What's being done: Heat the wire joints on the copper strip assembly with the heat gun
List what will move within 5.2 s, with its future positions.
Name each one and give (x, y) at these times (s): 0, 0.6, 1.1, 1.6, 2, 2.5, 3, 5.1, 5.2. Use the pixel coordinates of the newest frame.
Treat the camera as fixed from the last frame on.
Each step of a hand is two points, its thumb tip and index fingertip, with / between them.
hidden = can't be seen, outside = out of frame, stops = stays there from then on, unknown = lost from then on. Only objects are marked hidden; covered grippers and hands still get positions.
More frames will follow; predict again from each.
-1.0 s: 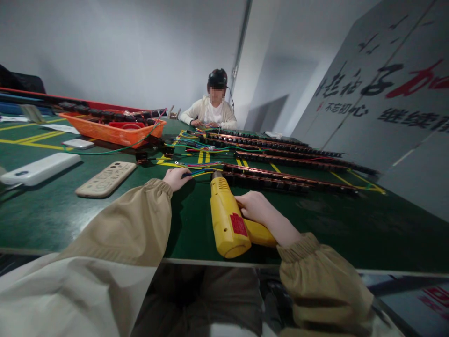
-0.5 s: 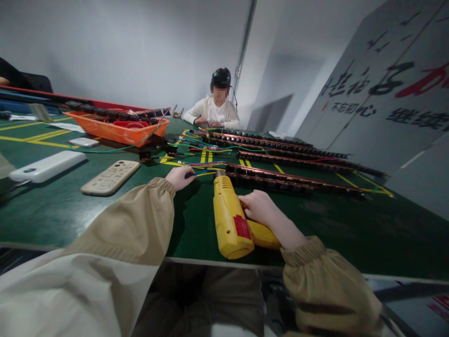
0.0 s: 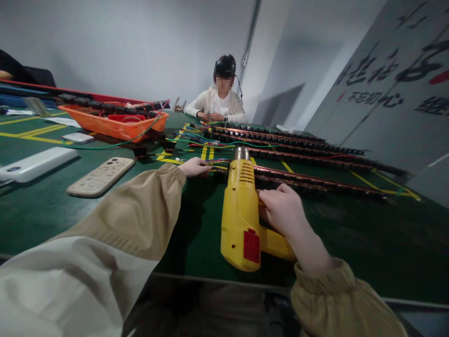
yellow heat gun: (242, 215) (257, 208) (255, 206) (235, 222) (209, 240) (234, 229) (267, 231) (273, 223) (272, 222)
long copper strip assembly with colored wires: (298, 183) (299, 184) (299, 182) (301, 182) (297, 176) (335, 161) (327, 173) (318, 189) (319, 189)
left hand: (213, 169)/(210, 174) (214, 177)/(213, 175) (212, 174)/(214, 168) (211, 166)/(209, 166) (215, 156)/(208, 154) (250, 111)/(229, 105) (233, 143)/(222, 139) (201, 178)/(201, 168) (201, 177)/(202, 170)
right hand: (258, 202)/(259, 203) (276, 200)/(275, 195) (275, 199)/(273, 195) (251, 205)/(248, 207) (225, 217)/(222, 215) (248, 218)/(246, 213) (281, 221)/(273, 218) (264, 283)/(251, 275) (278, 244)/(277, 226)

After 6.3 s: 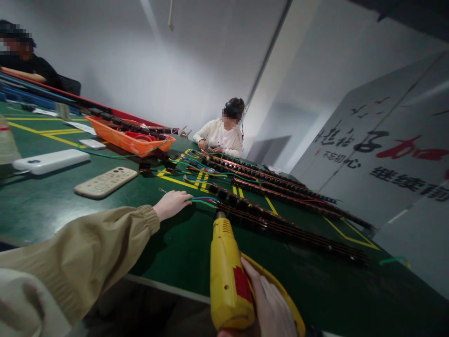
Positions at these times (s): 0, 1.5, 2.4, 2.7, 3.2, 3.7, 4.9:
yellow heat gun: (231, 276) (226, 240) (269, 249) (258, 243) (236, 246) (225, 238) (194, 225)
long copper strip assembly with colored wires: (284, 232) (285, 231) (277, 215) (275, 211) (274, 212) (268, 209) (268, 208)
left hand: (191, 202)/(193, 200) (188, 196)/(187, 192) (186, 197)/(188, 196) (184, 198)/(181, 193) (186, 198)/(179, 197) (184, 191)/(176, 192) (180, 185)/(174, 192)
right hand: (225, 332)/(245, 257) (220, 273)/(235, 228) (265, 270)/(280, 237) (254, 265)/(269, 227) (250, 230)/(243, 225) (229, 209)/(226, 223) (204, 209)/(202, 214)

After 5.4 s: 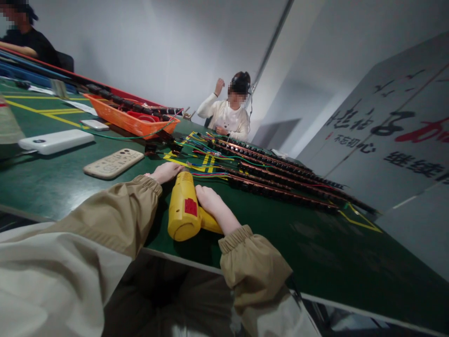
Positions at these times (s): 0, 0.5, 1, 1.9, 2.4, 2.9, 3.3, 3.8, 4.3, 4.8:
yellow heat gun: (184, 208) (193, 209) (220, 208) (231, 208) (224, 211) (217, 214) (195, 212) (186, 210) (187, 211) (206, 211)
right hand: (197, 190)/(194, 196) (202, 192)/(200, 197) (227, 193)/(225, 199) (239, 191)/(234, 199) unknown

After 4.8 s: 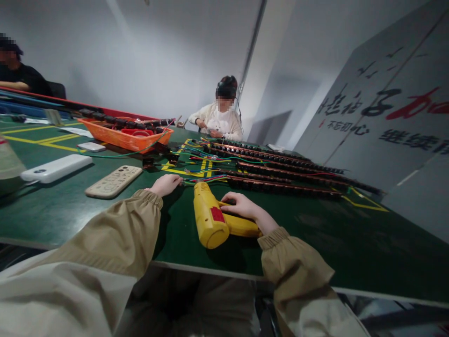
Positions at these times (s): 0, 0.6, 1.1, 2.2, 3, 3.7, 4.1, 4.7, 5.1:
yellow heat gun: (210, 216) (232, 208) (221, 212) (185, 217) (187, 217) (227, 207) (227, 207) (194, 216) (182, 217)
right hand: (221, 209)/(220, 204) (243, 205)/(244, 206) (233, 207)/(235, 208) (199, 210)/(202, 212) (201, 209)/(203, 212) (238, 204)/(237, 207) (238, 204)/(237, 207) (208, 208)/(207, 209) (196, 208)/(199, 211)

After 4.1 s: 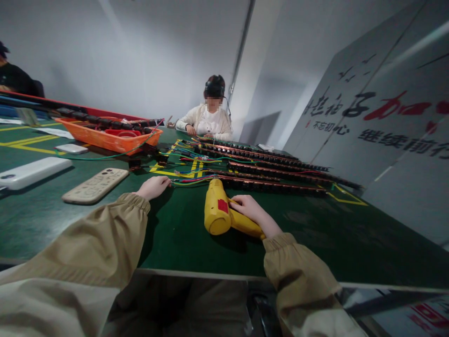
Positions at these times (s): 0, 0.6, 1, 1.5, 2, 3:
yellow heat gun: (217, 208) (183, 218) (171, 220) (172, 219) (202, 214) (215, 209)
right hand: (228, 204)/(227, 207) (198, 209)/(197, 211) (185, 210)/(189, 213) (189, 213)/(191, 213) (214, 210)/(213, 210) (228, 207)/(226, 207)

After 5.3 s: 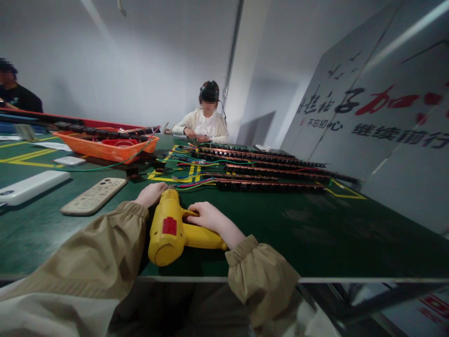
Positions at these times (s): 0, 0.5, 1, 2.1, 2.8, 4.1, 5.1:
yellow heat gun: (168, 228) (168, 229) (170, 228) (215, 213) (202, 223) (178, 225) (199, 219)
right hand: (186, 220)/(189, 220) (186, 220)/(186, 218) (188, 219)/(187, 217) (226, 209)/(225, 209) (213, 211)/(211, 213) (191, 213)/(191, 215) (206, 211)/(204, 211)

